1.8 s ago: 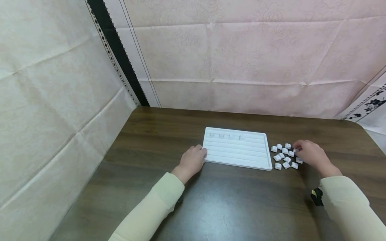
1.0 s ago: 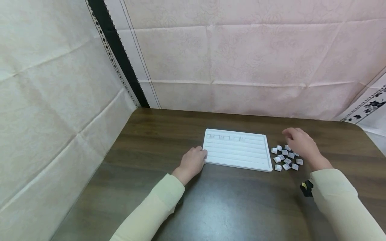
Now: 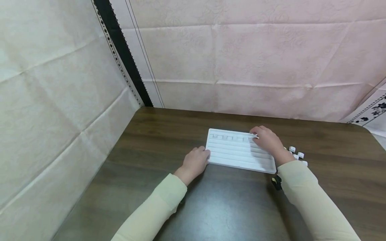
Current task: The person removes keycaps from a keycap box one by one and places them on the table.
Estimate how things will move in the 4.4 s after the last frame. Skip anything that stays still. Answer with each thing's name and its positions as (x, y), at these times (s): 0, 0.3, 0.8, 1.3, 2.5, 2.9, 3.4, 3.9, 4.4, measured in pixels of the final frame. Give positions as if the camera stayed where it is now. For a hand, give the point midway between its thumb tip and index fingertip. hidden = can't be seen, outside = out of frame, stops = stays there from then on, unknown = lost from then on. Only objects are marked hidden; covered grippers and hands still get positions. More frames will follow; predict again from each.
white keycap: (245, 139) (245, 139) (245, 139) (248, 138) (297, 145) (309, 154) (307, 157) stops
right hand: (251, 136) (244, 138) (242, 140) (245, 139) (293, 146) (306, 153) (305, 156) (302, 150) (280, 138)

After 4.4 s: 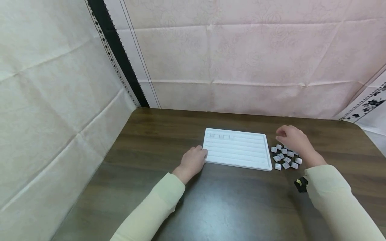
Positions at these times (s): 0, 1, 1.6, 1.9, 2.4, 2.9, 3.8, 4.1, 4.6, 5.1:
white keycap: (232, 137) (232, 137) (229, 137) (229, 137) (233, 135) (255, 135) (272, 142) stops
right hand: (275, 136) (236, 133) (227, 137) (228, 137) (233, 135) (252, 135) (270, 141) (270, 142) (267, 133) (246, 129)

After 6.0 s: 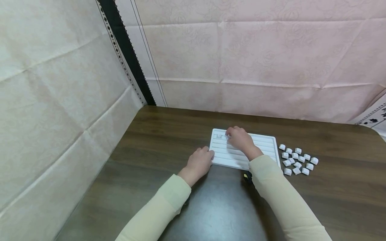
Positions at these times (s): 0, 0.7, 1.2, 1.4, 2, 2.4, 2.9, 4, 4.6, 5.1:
white keycap: (228, 137) (228, 137) (241, 135) (250, 134) (277, 139) (288, 143) (287, 144) hidden (288, 146) (288, 146)
right hand: (226, 137) (227, 137) (239, 135) (248, 135) (275, 138) (286, 142) (286, 144) (259, 128) (235, 130) (219, 135)

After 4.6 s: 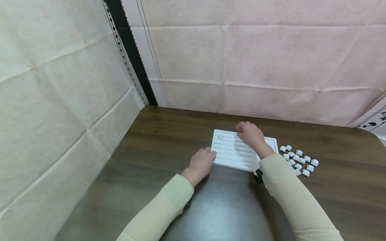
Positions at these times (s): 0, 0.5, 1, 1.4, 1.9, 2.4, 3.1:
white keycap: (221, 137) (221, 137) (220, 137) (222, 136) (242, 135) (261, 137) (294, 145)
right hand: (236, 131) (221, 136) (219, 137) (221, 136) (239, 135) (258, 137) (291, 144)

